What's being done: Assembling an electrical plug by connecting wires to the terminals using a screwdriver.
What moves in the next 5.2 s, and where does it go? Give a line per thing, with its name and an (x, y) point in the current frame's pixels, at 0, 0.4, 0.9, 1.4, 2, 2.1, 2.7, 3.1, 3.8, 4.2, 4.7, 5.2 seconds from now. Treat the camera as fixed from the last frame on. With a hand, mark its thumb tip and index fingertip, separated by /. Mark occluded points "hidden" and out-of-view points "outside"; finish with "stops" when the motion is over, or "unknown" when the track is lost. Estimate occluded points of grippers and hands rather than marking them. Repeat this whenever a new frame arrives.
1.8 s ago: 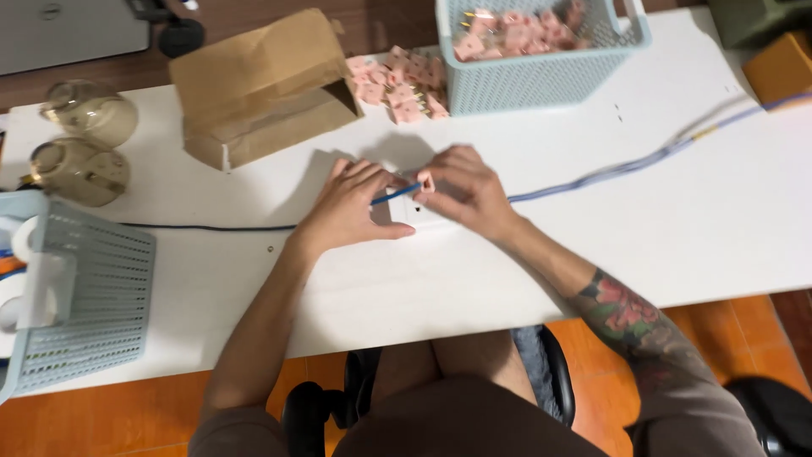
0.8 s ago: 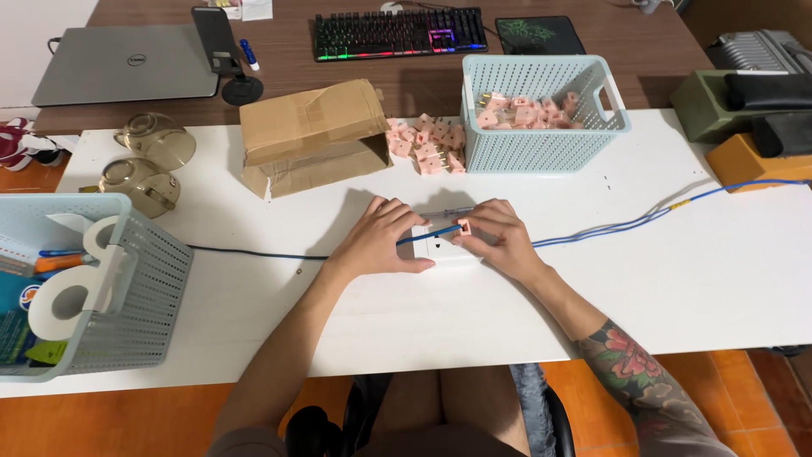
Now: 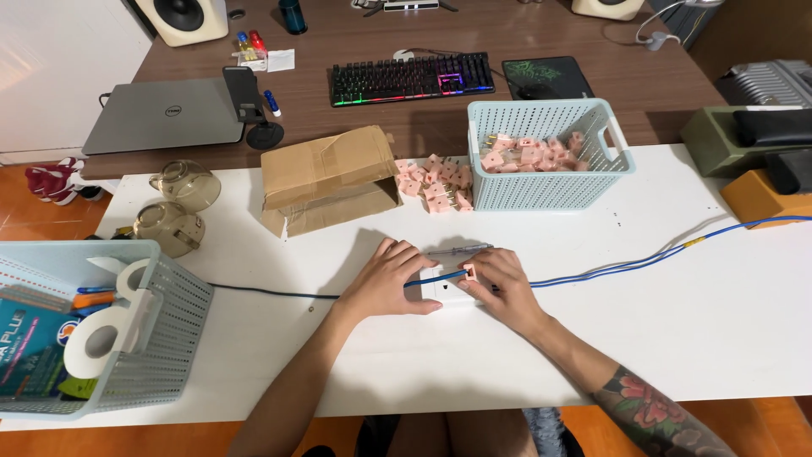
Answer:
left hand: (439, 309)/(434, 267) (442, 309)/(438, 266) (437, 255)/(438, 254) (439, 262)/(439, 261) (453, 305)/(453, 245) (456, 310)/(453, 240) (450, 312)/(455, 257) (453, 309)/(455, 262) stops
right hand: (460, 283)/(461, 266) (462, 283)/(464, 266) (462, 279)/(462, 255) (457, 293)/(457, 254) (443, 304)/(448, 248) (441, 301)/(447, 241) (451, 302)/(452, 245) (452, 301)/(451, 248) stops

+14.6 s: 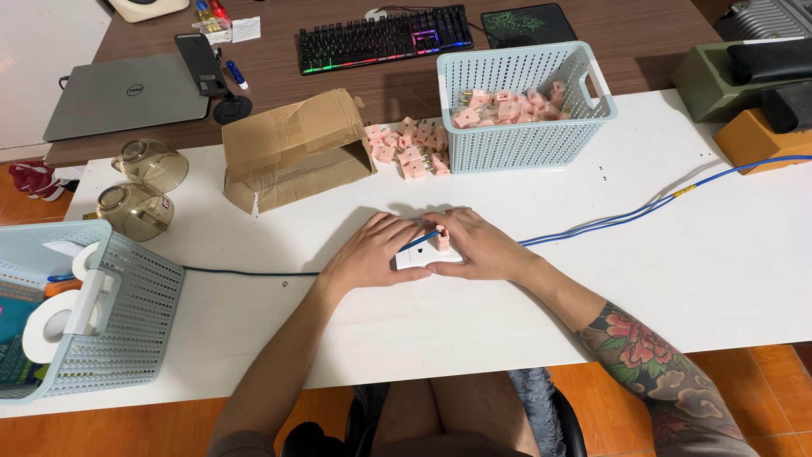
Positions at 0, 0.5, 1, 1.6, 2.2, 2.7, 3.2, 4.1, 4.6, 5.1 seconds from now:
right hand: (430, 269)/(426, 217) (428, 270)/(426, 218) (429, 270)/(425, 217) (429, 269)/(426, 217) (430, 270)/(426, 217) (429, 270)/(426, 216) (435, 248)/(429, 216) stops

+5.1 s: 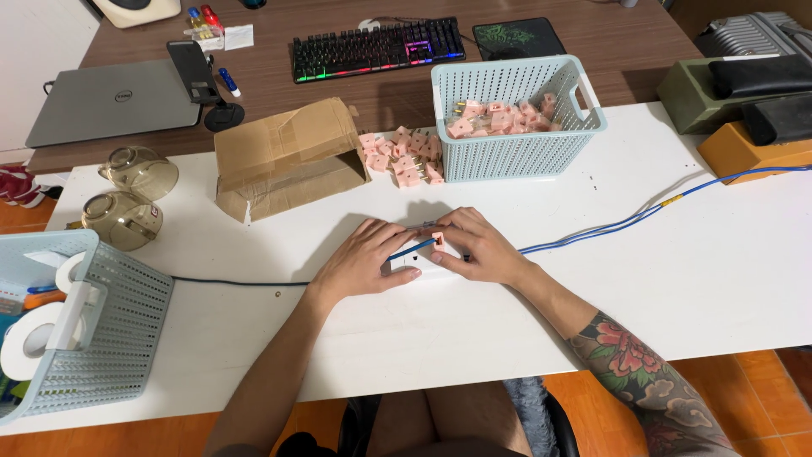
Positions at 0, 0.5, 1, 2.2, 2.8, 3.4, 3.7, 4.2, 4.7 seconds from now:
clear-handled screwdriver: (425, 226) (425, 226) (425, 226) (431, 221) (432, 221) (434, 218) (430, 217) (458, 200) (442, 242)
left hand: (417, 276)/(419, 235) (417, 276)/(421, 234) (419, 276)/(421, 234) (413, 267)/(419, 236) (397, 246)/(407, 223) (313, 158)/(314, 149) (318, 159)/(320, 149) (427, 278)/(426, 228) (423, 279)/(418, 237)
right hand: (430, 255)/(427, 236) (431, 255)/(427, 236) (434, 249)/(427, 233) (454, 223)/(449, 216) (450, 226)/(450, 215) (451, 223)/(452, 214) (449, 219)/(451, 213) (461, 218)/(461, 203) (435, 245)/(435, 231)

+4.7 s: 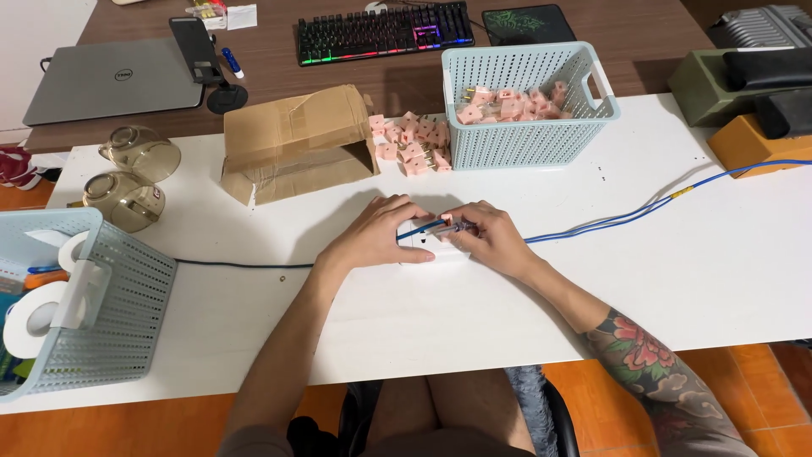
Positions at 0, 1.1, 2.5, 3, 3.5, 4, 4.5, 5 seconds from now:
pink electrical plug: (447, 223) (377, 173) (434, 233) stops
white socket box: (434, 241) (437, 236) (445, 186) stops
clear-handled screwdriver: (450, 228) (465, 242) stops
dark blue plug cable: (258, 265) (234, 238) (253, 229) stops
left hand: (431, 266)/(426, 224) (350, 189)/(363, 182) (425, 239)/(429, 225) (423, 239)/(426, 231) stops
right hand: (444, 231)/(444, 218) (450, 259)/(455, 212) (437, 238)/(439, 230) (433, 238)/(435, 229) stops

